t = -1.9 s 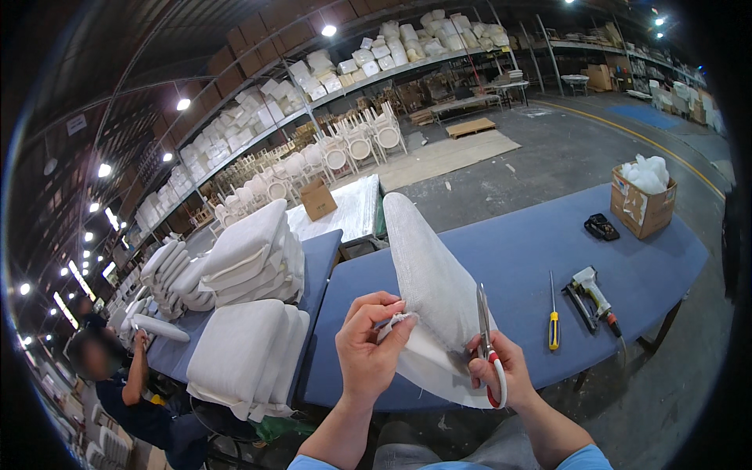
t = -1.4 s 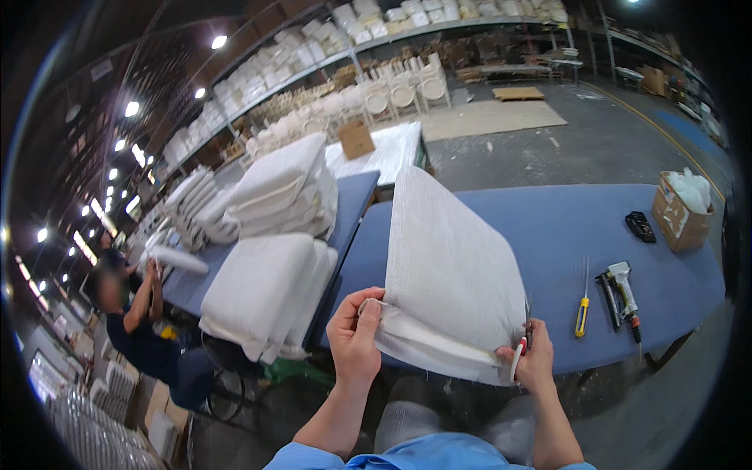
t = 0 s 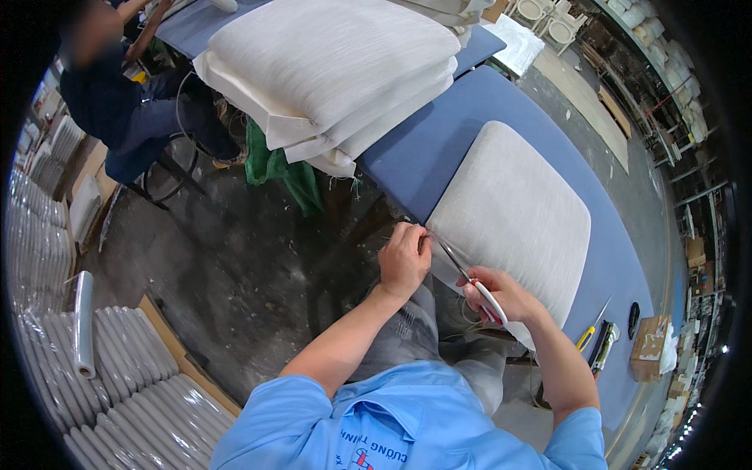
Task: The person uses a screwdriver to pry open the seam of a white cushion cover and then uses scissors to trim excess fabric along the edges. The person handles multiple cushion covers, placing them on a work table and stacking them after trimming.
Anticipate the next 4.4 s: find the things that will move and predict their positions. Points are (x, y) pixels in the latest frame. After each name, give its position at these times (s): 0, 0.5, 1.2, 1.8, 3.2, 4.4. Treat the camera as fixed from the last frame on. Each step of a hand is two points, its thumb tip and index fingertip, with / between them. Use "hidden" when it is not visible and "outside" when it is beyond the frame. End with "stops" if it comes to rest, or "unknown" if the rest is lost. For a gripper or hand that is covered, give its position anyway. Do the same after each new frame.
red and white handled scissors: (470, 282) (472, 269) (471, 266) (476, 267) (430, 289) (488, 211)
right hand: (461, 286)/(464, 292) (460, 276)/(479, 285) (457, 275)/(478, 278) (466, 275)/(479, 284) (427, 284)/(412, 293) (474, 212)/(481, 211)

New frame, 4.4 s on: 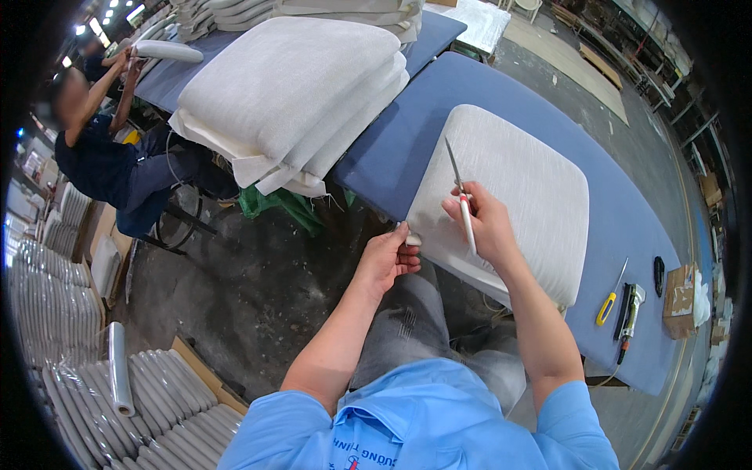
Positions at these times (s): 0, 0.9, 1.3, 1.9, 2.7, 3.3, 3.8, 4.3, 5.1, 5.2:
red and white handled scissors: (462, 197) (494, 189) (495, 185) (491, 188) (492, 188) (489, 188) (458, 267) (461, 255) (458, 249) (458, 249)
small white fabric scrap: (412, 240) (262, 244) hidden hidden hidden hidden hidden hidden hidden hidden
left hand: (405, 223)/(414, 239) (264, 245)/(270, 245) (262, 189)/(257, 183) (406, 238)/(397, 225) (408, 238)/(405, 240) (407, 239)/(411, 244) (409, 234)/(410, 237) stops
right hand: (445, 201)/(457, 199) (488, 179)/(481, 178) (490, 178)/(481, 178) (486, 179)/(475, 179) (487, 178)/(474, 180) (484, 180)/(472, 184) (447, 273)/(461, 282) (447, 261)/(466, 272) (443, 260)/(469, 268) (444, 262)/(470, 267)

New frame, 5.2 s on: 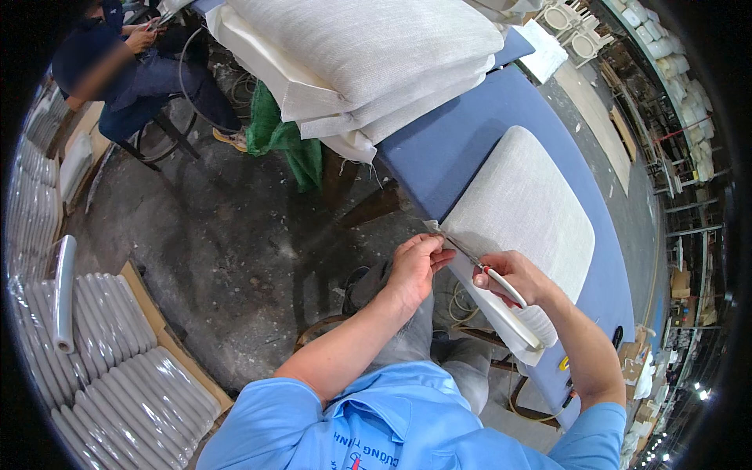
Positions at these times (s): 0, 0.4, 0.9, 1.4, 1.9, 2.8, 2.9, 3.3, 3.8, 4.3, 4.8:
red and white handled scissors: (484, 268) (488, 271) (489, 266) (487, 263) (487, 264) (487, 266) (494, 271) (534, 284) (529, 312) (510, 349) (491, 342)
small white fabric scrap: hidden hidden hidden hidden hidden (439, 259) (426, 262) (268, 118) hidden hidden hidden
left hand: (439, 236)/(437, 240) (440, 237)/(440, 238) (441, 238)/(441, 238) (441, 239)/(441, 239) (439, 238)/(439, 240) (437, 254)/(437, 256) (422, 260)/(421, 262) (265, 125)/(265, 124) (300, 163)/(297, 172) (432, 234)/(425, 232) (433, 232)/(431, 226)
right hand: (472, 278)/(485, 288) (471, 281)/(487, 282) (474, 278)/(489, 279) (473, 276)/(487, 274) (472, 277)/(487, 275) (479, 281)/(487, 281) (488, 287)/(492, 284) (539, 292)/(522, 289) (531, 318)/(513, 315) (510, 356)/(495, 348) (487, 351)/(476, 343)

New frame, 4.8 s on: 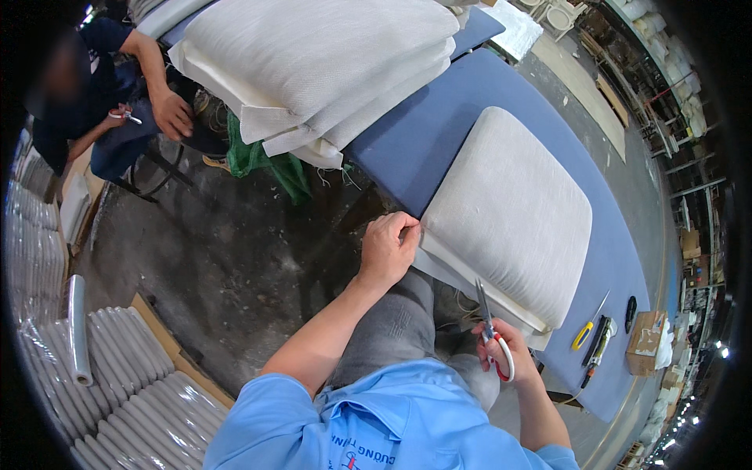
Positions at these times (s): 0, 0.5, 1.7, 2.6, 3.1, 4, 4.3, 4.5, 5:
red and white handled scissors: (490, 331) (455, 284) (455, 271) (405, 326) (385, 296) (387, 285) (388, 283) stops
left hand: (417, 228)/(415, 221) (419, 229)/(417, 229) (419, 233)/(418, 233) (397, 246)/(393, 249) (391, 243)/(385, 250) (388, 239)/(386, 247) (386, 238)/(384, 244) stops
right hand: (486, 341)/(476, 334) (449, 288)/(445, 296) (445, 272)/(451, 289) (412, 322)/(385, 330) (391, 288)/(362, 294) (381, 280)/(368, 291) (381, 277)/(368, 285) (382, 276)/(369, 285) (383, 271)/(370, 278)

